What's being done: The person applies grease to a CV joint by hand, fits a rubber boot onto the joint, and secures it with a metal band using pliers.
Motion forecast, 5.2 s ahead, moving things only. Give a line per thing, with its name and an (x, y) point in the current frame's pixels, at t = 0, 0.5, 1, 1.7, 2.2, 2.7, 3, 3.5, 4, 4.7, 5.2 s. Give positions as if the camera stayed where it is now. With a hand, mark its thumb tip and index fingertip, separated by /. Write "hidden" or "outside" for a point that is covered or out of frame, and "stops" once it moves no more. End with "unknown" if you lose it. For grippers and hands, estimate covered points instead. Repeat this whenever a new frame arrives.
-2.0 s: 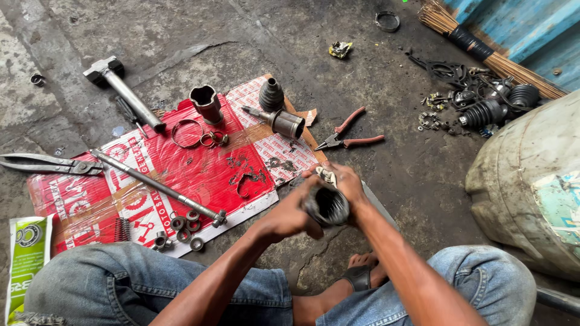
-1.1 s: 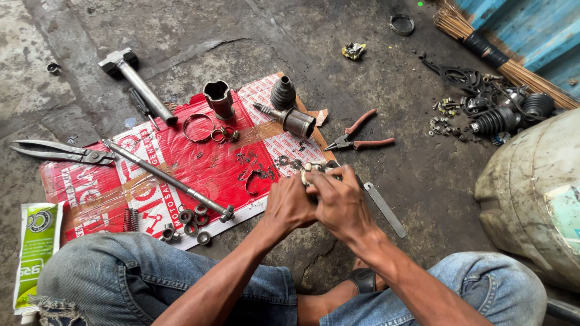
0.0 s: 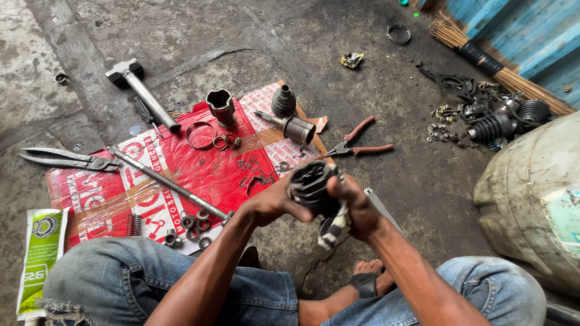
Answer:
black ribbed rubber CV boot: (313, 187) (340, 159) (312, 161) (300, 172) (303, 167) (315, 181) (303, 171) (309, 189) (304, 183) (293, 177) (309, 188)
black and white patterned rag: (334, 222) (340, 185) (327, 187) (329, 185) (321, 182) (331, 191) (319, 181) (322, 173) (336, 170) (310, 175) (336, 179)
left hand: (308, 216)/(320, 169) (313, 174)/(323, 177) (313, 174)/(295, 176) (311, 172)/(306, 161) (304, 186)/(304, 165) (307, 180)/(326, 186) (292, 167)/(314, 172) (299, 172)/(317, 181) (303, 181)/(319, 174) (297, 181)/(305, 166) (304, 199)/(321, 178)
right hand: (336, 186)/(309, 177) (349, 151)/(347, 149) (323, 165)/(316, 167) (323, 176)/(323, 148) (313, 183)/(322, 153) (336, 166)/(332, 144) (324, 165)/(320, 152) (312, 174)/(315, 157) (333, 167)/(344, 145) (305, 173)/(310, 183) (340, 183)/(337, 175)

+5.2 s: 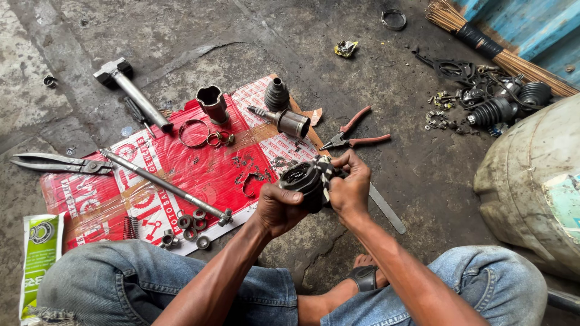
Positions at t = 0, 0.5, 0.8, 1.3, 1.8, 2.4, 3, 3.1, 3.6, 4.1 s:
black ribbed rubber CV boot: (303, 184) (286, 166) (297, 172) (319, 193) (297, 182) (303, 187) (312, 192) (310, 190) (304, 191) (300, 192)
black and white patterned rag: (329, 174) (306, 172) (287, 194) (334, 168) (418, 202) (397, 218) stops
left hand: (298, 195)/(315, 173) (283, 176)/(302, 161) (294, 191)/(310, 177) (312, 224)/(321, 190) (308, 210)/(308, 168) (312, 217)/(317, 171) (316, 220)/(324, 171) (316, 219)/(324, 174) (313, 216)/(312, 178) (303, 217)/(302, 179)
right hand: (336, 177)/(332, 169) (328, 163)/(329, 157) (309, 172)/(315, 177) (330, 164)/(339, 161) (397, 190)/(401, 170) (322, 199)/(311, 167) (328, 202)/(317, 175) (328, 201)/(319, 173) (319, 203)/(314, 175) (339, 193)/(300, 190)

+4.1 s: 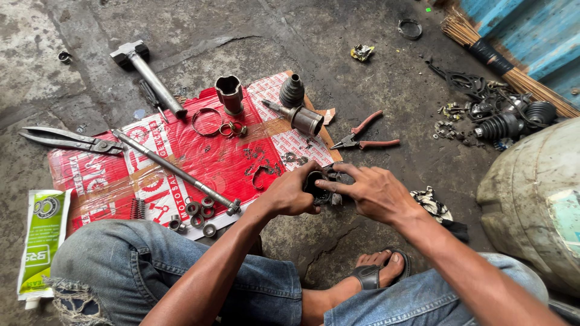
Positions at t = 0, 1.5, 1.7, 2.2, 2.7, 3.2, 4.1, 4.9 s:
black ribbed rubber CV boot: (316, 185) (311, 176) (309, 174) (307, 170) (279, 148) (283, 151) (298, 159) (312, 191)
dark grey greasy rag: (360, 183) (360, 183) (360, 183) (360, 183) (338, 184) (326, 185) (333, 181) (330, 187)
left hand: (318, 209)/(318, 173) (323, 204)/(321, 159) (321, 194)/(315, 155) (308, 176)/(314, 151) (299, 159)/(275, 130) (305, 163)/(275, 133) (318, 182)/(297, 139) (308, 212)/(316, 182)
right hand: (355, 189)/(317, 183) (329, 224)/(318, 200) (323, 232)/(309, 191) (329, 224)/(307, 187) (340, 199)/(345, 168) (324, 194)/(327, 198) (324, 191)/(331, 183) (329, 219)/(325, 202)

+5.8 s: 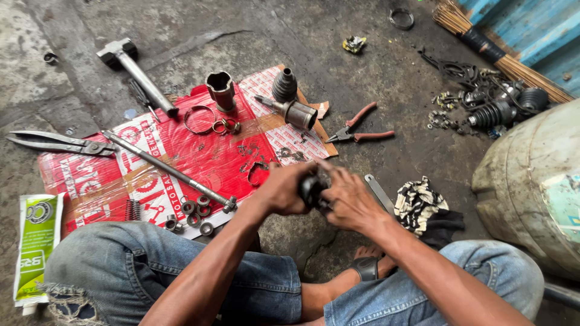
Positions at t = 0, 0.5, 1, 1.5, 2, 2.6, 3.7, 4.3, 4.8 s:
black ribbed rubber CV boot: (310, 189) (310, 173) (300, 165) (305, 156) (315, 149) (314, 144) (323, 145) (318, 150) (311, 154)
dark grey greasy rag: (322, 192) (332, 173) (318, 183) (328, 160) (328, 165) (330, 164) (333, 165) (326, 167) (324, 170)
left hand: (309, 209)/(317, 170) (296, 157)/(285, 144) (295, 169)/(299, 148) (306, 151)/(305, 137) (316, 118)/(317, 124) (298, 121)/(316, 130) (310, 159)/(330, 128) (309, 140)/(323, 131) (293, 151)/(311, 129)
right hand: (333, 211)/(326, 201) (322, 203)/(326, 185) (308, 182)/(307, 191) (315, 174)/(312, 180) (323, 162)/(327, 168) (342, 164)/(323, 156) (323, 174)/(320, 176) (318, 170)/(317, 180) (312, 178)/(308, 182)

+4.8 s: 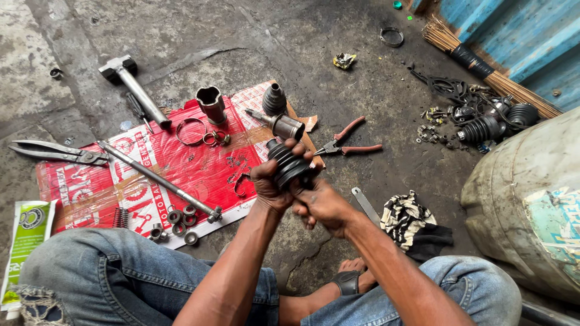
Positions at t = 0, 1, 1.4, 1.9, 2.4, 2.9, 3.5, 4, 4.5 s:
black ribbed rubber CV boot: (289, 165) (305, 166) (307, 168) (307, 166) (297, 154) (260, 163) (262, 166) (264, 170) (269, 170)
dark grey greasy rag: (306, 181) (314, 184) hidden hidden hidden (328, 148) (325, 158) (325, 171) (334, 197)
left hand: (270, 161)/(289, 140) (308, 154)/(304, 140) (302, 134)/(308, 145) (299, 124)/(307, 145) (290, 136)/(291, 125) (242, 139)/(268, 144) (247, 143)/(268, 148) (253, 145)/(276, 155) (260, 148)/(284, 157)
right hand: (294, 188)/(292, 193) (304, 189)/(306, 192) (328, 187)/(322, 186) (313, 183)/(309, 182) (311, 166)/(311, 178) (352, 144)/(344, 158) (344, 151)/(345, 167) (330, 171)/(328, 176) (333, 201)/(339, 192)

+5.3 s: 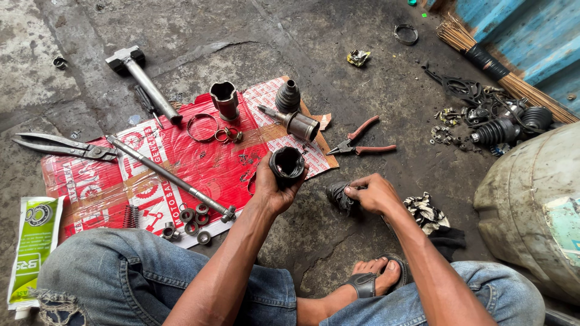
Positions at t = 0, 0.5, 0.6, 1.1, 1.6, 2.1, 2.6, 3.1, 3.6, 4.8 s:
black ribbed rubber CV boot: (287, 165) (296, 171) (298, 171) (306, 173) (312, 176) (295, 168) (310, 179) (315, 185) (318, 185) (300, 179)
left hand: (270, 152)/(293, 152) (279, 150)/(302, 158) (280, 149)/(303, 159) (291, 153)/(307, 165) (297, 153)/(306, 167) (279, 145)/(295, 158) (291, 158)/(307, 166) (305, 160)/(317, 176) (311, 164)/(312, 182) (290, 152)/(306, 166)
right hand: (346, 192)/(351, 187) (340, 195)/(351, 182) (340, 193)/(347, 174) (327, 193)/(316, 173) (326, 190)/(325, 179) (323, 188)/(336, 155) (307, 196)/(319, 168) (323, 181)/(323, 168) (328, 179)/(325, 164) (381, 166)/(392, 153)

